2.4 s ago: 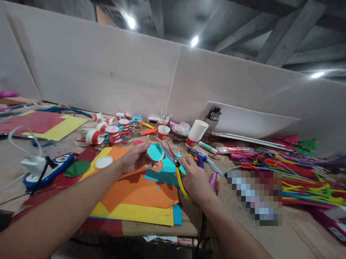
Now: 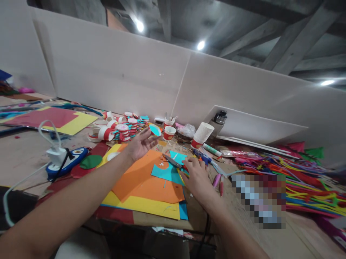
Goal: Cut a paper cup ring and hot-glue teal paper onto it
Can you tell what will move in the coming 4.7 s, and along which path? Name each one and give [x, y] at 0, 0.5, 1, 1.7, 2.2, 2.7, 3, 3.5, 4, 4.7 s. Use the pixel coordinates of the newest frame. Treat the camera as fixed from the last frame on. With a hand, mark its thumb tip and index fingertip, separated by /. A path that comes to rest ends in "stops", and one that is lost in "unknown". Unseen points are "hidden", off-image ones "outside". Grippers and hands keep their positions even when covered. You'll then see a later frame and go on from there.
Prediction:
yellow and red handled scissors: [178, 166] [196, 175] stops
cup ring with teal paper disc: [155, 130] [113, 105] [132, 114] [162, 140] [162, 143] stops
white cut paper cup base: [112, 156] [112, 156] [133, 148] [165, 147] [165, 145] [164, 145] [165, 141] [164, 142] [162, 139] [163, 142]
left hand: [150, 128]/[151, 127] [99, 101]/[114, 104] [126, 111]/[132, 110] [162, 147]/[164, 135] [162, 147]/[166, 138] [163, 147]/[167, 138] [162, 146]/[165, 135] [162, 147]/[166, 136] [157, 136]/[164, 138] [161, 148]/[164, 134]
right hand: [182, 171]/[181, 165] [124, 161]/[129, 149] [133, 153]/[134, 141] [162, 152]/[165, 140] [160, 149]/[165, 139] [162, 151]/[164, 139] [163, 148]/[167, 134] [163, 147]/[165, 136] [169, 141]/[166, 136] [161, 149]/[162, 133]

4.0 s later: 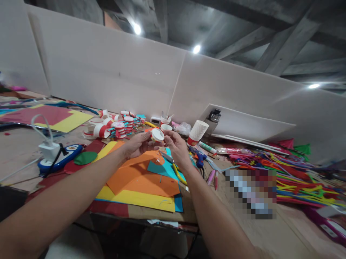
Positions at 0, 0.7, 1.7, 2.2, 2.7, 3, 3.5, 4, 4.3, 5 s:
cup ring with teal paper disc: [155, 137] [155, 136] [142, 123] [131, 118] [133, 119] [141, 126] [152, 134] [152, 136] [150, 136] [148, 135]
white cut paper cup base: [158, 135] [159, 137] [150, 160] stops
red paper circle: [142, 140] [142, 140] [142, 140] [145, 135] [148, 132] [156, 131] [154, 132] [153, 133] [150, 133] [149, 132]
left hand: [153, 131]/[159, 133] [157, 143]/[159, 129] [140, 122]/[141, 122] [125, 113]/[132, 114] [128, 115]/[134, 116] [138, 123]/[141, 124] [152, 132]/[156, 130] [155, 138]/[157, 134] [152, 136]/[153, 131] [146, 127]/[153, 127]
right hand: [165, 135]/[162, 132] [157, 144]/[158, 128] [149, 158]/[152, 153] unknown

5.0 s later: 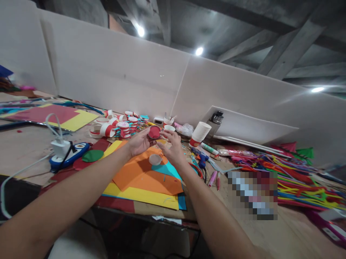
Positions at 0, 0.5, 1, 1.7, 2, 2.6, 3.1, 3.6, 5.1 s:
cup ring with teal paper disc: [153, 135] [149, 134] [158, 138] [158, 140] [159, 142] stops
white cut paper cup base: [155, 160] [154, 159] [163, 138] [162, 140] [163, 142] [163, 140] [159, 139] [160, 143] [161, 140]
left hand: [150, 128]/[158, 127] [146, 128]/[153, 126] [158, 136]/[164, 130] [159, 140]/[165, 135] [160, 143]/[167, 139] [160, 142]/[166, 136] [162, 144]/[165, 137] [161, 140]/[165, 139] [156, 134]/[163, 138]
right hand: [159, 141]/[159, 133] [153, 161]/[152, 157] [160, 144]/[165, 132] [158, 145]/[163, 138] [159, 147]/[164, 140] [162, 145]/[163, 135] [163, 142]/[165, 136] [164, 144]/[164, 140] [159, 144]/[164, 133]

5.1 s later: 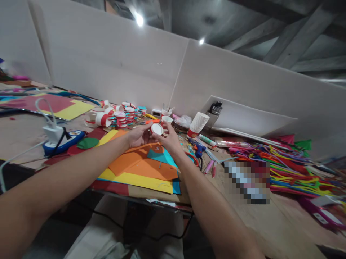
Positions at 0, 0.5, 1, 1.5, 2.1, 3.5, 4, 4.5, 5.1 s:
cup ring with teal paper disc: [156, 131] [144, 121] [145, 124] [145, 123] [146, 125] [153, 133] [154, 128] [149, 124] [150, 122]
white cut paper cup base: [157, 129] [145, 119] [146, 121] [145, 121] [147, 123] [156, 132] [160, 126] [155, 137] [153, 146]
red paper circle: hidden hidden hidden hidden hidden hidden [154, 128] [149, 124] [150, 122]
left hand: [153, 122]/[160, 126] [139, 113]/[146, 118] [141, 115]/[148, 120] [140, 115]/[147, 119] [143, 116]/[148, 121] [155, 126]/[160, 127] [152, 123]/[158, 124] [146, 119]/[152, 118] [148, 116]/[154, 121]
right hand: [155, 132]/[161, 122] [162, 142]/[163, 141] [163, 133]/[161, 135] [154, 143]/[157, 146] [159, 147]/[157, 148] [155, 137]/[156, 125] [160, 130]/[160, 124] [154, 140]/[153, 138] [154, 140]/[156, 137]

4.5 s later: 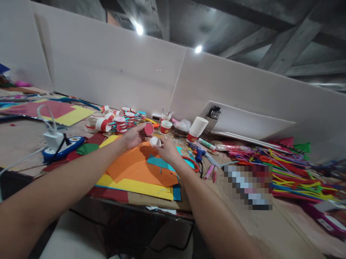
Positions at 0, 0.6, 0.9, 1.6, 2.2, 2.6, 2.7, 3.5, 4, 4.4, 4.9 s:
yellow and red handled scissors: [186, 160] [186, 160] [186, 160] [186, 160] [186, 160] [186, 160] [186, 160] [186, 160] [175, 158] [175, 157] [175, 153]
cup ring with teal paper disc: [149, 129] [150, 128] [154, 128] [155, 133] [157, 132] [150, 130] [149, 129] [151, 129] [150, 131] [143, 126] [144, 129]
white cut paper cup base: [155, 142] [153, 151] stops
red paper circle: [149, 129] [150, 128] [155, 128] [157, 135] [158, 137] [160, 143] [159, 151] [156, 162] stops
left hand: [146, 124]/[152, 124] [147, 121]/[154, 126] [154, 131]/[157, 122] [155, 131]/[161, 131] [156, 131]/[160, 134] [149, 123]/[152, 129] [147, 122]/[150, 128] [146, 119]/[153, 131] [151, 132]/[153, 127] [146, 125]/[144, 122] [147, 129]/[144, 123]
right hand: [154, 145]/[152, 144] [154, 145]/[155, 142] [162, 135]/[160, 133] [161, 139]/[157, 129] [162, 139]/[161, 135] [163, 139]/[159, 138] [161, 145]/[157, 145] [161, 138]/[160, 142] [175, 156]/[176, 154] [178, 161]/[178, 157] [181, 157]/[177, 151]

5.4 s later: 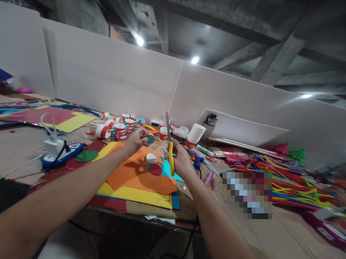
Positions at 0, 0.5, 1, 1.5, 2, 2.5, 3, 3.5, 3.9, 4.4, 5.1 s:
yellow and red handled scissors: [170, 144] [163, 154] [161, 154] stops
left hand: [150, 140]/[147, 135] [150, 136]/[152, 130] [151, 137]/[155, 130] stops
right hand: [166, 153]/[166, 139] [156, 159]/[155, 158] [155, 158]/[156, 161] [157, 158]/[157, 162] [157, 158]/[157, 162] [158, 159]/[156, 162] [158, 159]/[156, 161] [159, 159]/[156, 162] [158, 161]/[156, 162] stops

